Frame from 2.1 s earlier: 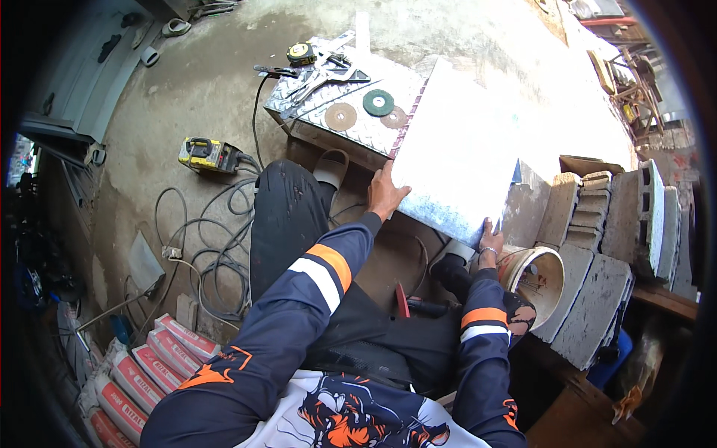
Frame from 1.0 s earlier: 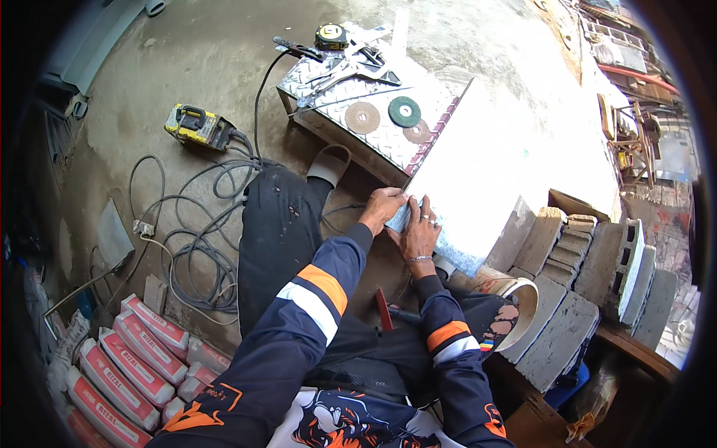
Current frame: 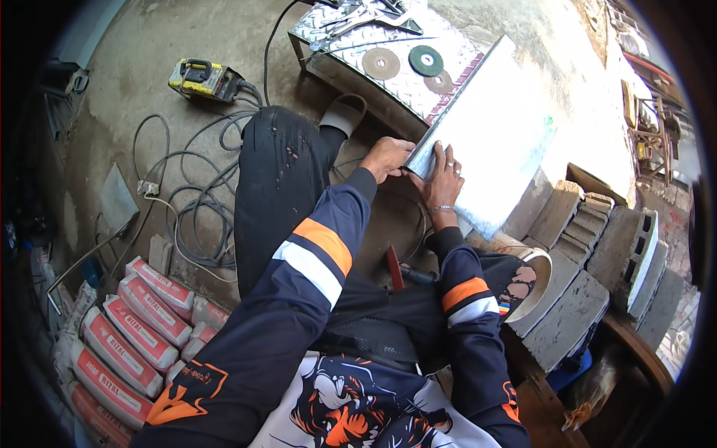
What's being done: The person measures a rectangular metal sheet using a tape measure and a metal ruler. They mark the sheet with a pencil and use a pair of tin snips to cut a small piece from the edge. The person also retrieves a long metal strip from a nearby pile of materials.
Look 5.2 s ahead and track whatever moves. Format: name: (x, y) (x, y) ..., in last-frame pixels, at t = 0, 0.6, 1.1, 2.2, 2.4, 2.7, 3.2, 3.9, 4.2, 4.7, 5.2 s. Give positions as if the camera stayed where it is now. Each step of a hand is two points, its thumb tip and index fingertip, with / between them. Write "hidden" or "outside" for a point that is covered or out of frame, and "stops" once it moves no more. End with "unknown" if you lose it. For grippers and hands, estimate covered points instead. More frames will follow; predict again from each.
left hand: (413, 153)/(415, 149) (411, 157)/(415, 149) (415, 161)/(415, 149) (416, 154)/(411, 158) (425, 156)/(414, 155) (425, 160)/(418, 158) (422, 166)/(415, 161) stops
right hand: (408, 175)/(440, 143) (408, 176)/(437, 143) (409, 177)/(438, 143) (411, 177)/(436, 143) (410, 178)/(437, 144) (433, 156)/(458, 137) (460, 84)/(491, 78) stops

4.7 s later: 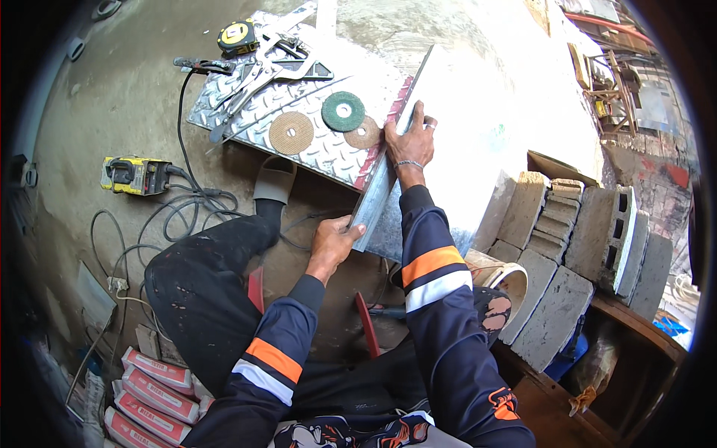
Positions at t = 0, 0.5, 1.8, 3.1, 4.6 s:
long folded metal strip: (397, 143) (396, 143) (398, 134) (410, 126) (391, 138)
left hand: (363, 229)/(360, 220) (363, 228)/(360, 219) (377, 194)/(362, 197) (387, 200)/(373, 203) (370, 180)/(388, 147)
right hand: (391, 122)/(422, 103) (392, 125)/(423, 102) (393, 117)/(421, 102) (279, 123)/(275, 113) (450, 190)/(446, 191)

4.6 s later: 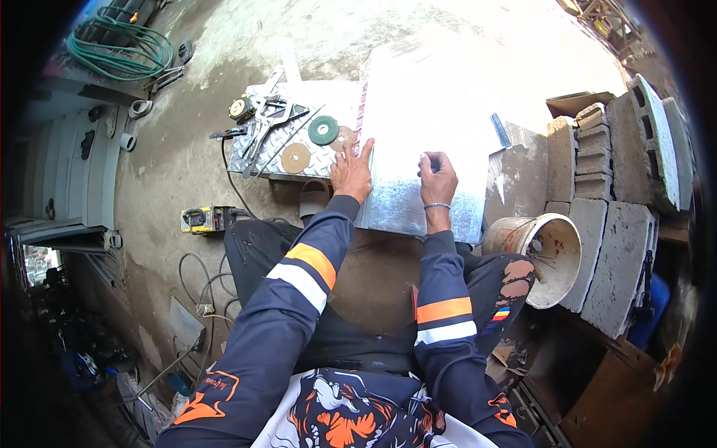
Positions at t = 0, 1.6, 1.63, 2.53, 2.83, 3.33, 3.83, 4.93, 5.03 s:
small thin marking tool: (425, 160) (402, 69) (401, 70) (394, 65) (393, 72) (386, 117) (379, 181) hidden hidden
left hand: (363, 172)/(367, 143) (369, 184)/(380, 134) stops
right hand: (424, 155)/(425, 157) (405, 64)/(403, 63) (403, 64)/(402, 63) (395, 62)/(394, 61) (393, 72)/(393, 71) (390, 116)/(389, 114) (382, 183)/(381, 181) (474, 225)/(464, 222) (492, 209)/(484, 206)

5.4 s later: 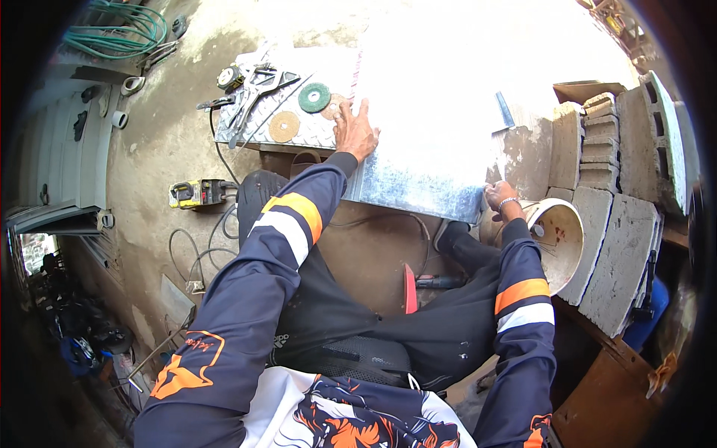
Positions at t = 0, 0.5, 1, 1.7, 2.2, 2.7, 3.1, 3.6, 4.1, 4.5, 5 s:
rectangular galvanized metal sheet: (426, 114) (432, 111) (424, 115) (418, 120) (412, 114) (406, 123) (408, 123) (397, 120) stops
long folded metal strip: (364, 105) (373, 112) (438, 172) (427, 175) (422, 147) (415, 138) (431, 136) (441, 132) (440, 147) (445, 149) (440, 151)
left hand: (375, 130)/(361, 100) (384, 129)/(365, 101) (455, 210)/(454, 179) (440, 206)/(438, 177) (425, 181)/(420, 153) (420, 170)/(415, 144) (432, 166)/(429, 142) (445, 159)/(439, 131) (432, 182)/(428, 127) (436, 189)/(434, 129) (435, 183)/(428, 129)
right hand: (485, 184)/(487, 190) (481, 189)/(477, 189) (485, 188)/(480, 184) (476, 180)/(476, 175) (458, 189)/(465, 181) (452, 198)/(460, 188) (448, 195)/(456, 185) (440, 182)/(445, 178) (445, 187)/(440, 181) (444, 198)/(432, 186) (426, 199)/(443, 183)

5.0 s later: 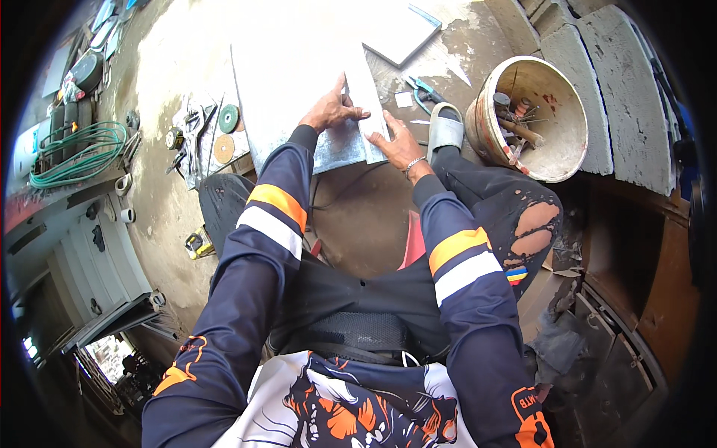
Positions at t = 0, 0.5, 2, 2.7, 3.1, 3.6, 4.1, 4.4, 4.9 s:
left hand: (371, 116)/(343, 74) (374, 115)/(344, 79) (374, 116)/(344, 78) (374, 113)/(342, 78) (374, 114)/(343, 78) (374, 115)/(347, 80) (361, 89)/(333, 64) (356, 77)/(332, 48) (356, 78)/(334, 49)
right hand: (373, 136)/(388, 112) (374, 141)/(386, 111) (378, 144)/(388, 118) (380, 157)/(393, 133) (380, 158)/(392, 136) (379, 146)/(392, 127) stops

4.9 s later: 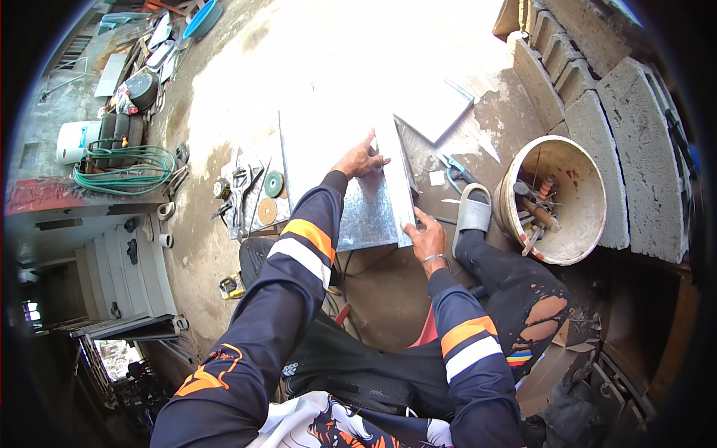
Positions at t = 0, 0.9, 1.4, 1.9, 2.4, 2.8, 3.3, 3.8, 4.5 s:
left hand: (388, 162)/(370, 130) (390, 161)/(372, 130) (389, 162)/(371, 128) (389, 165)/(366, 117) (391, 166)/(374, 114) stops

